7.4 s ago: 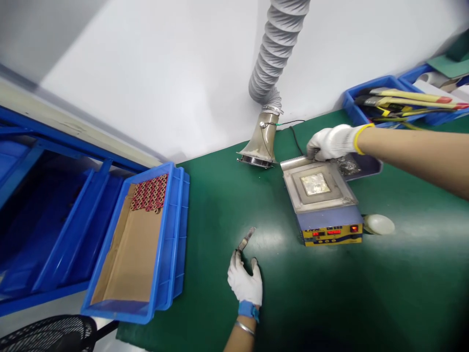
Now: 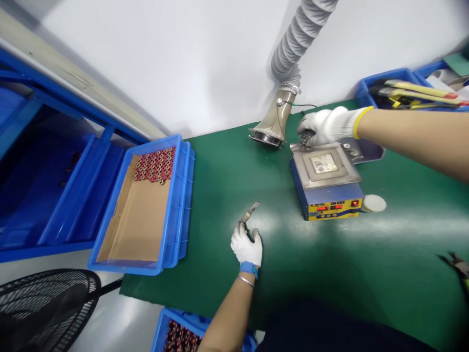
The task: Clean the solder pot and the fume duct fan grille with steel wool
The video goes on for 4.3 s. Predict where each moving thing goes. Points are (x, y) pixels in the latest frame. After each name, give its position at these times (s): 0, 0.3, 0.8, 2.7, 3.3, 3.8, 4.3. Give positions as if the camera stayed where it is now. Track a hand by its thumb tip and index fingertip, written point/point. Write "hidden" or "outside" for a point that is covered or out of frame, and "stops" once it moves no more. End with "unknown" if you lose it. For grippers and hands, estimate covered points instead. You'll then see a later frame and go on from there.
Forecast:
steel wool pad: (306, 138) (311, 140) (311, 141) hidden (322, 139) (354, 125) hidden
right hand: (307, 144)/(299, 135) (314, 145)/(307, 144) (312, 149)/(307, 146) unknown

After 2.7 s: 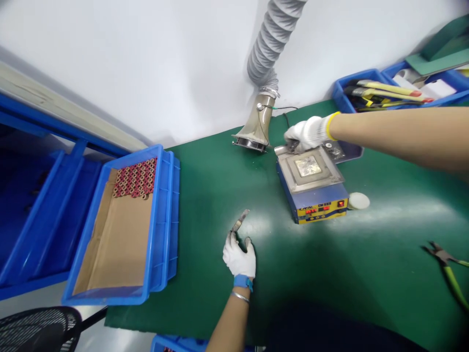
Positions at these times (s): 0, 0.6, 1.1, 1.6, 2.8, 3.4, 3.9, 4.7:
steel wool pad: hidden (306, 140) (335, 126) hidden (318, 197) hidden hidden (333, 227)

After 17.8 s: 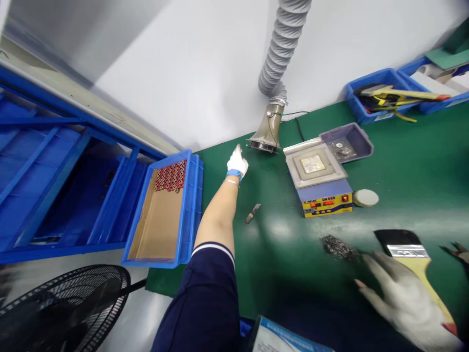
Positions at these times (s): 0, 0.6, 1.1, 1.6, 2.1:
steel wool pad: (339, 247) (339, 247) (339, 247) (333, 250) (339, 142)
fume duct hood with fan grille: (267, 132) (268, 133) (267, 127) (253, 120) (249, 135)
left hand: (244, 160)/(240, 145) (250, 141)/(253, 139) (246, 128)/(247, 125) (235, 117)/(233, 116) (230, 139)/(231, 137)
right hand: (353, 275)/(352, 252) (348, 270)/(340, 253) (349, 268)/(346, 258) (343, 265)/(343, 259) (340, 144)/(347, 134)

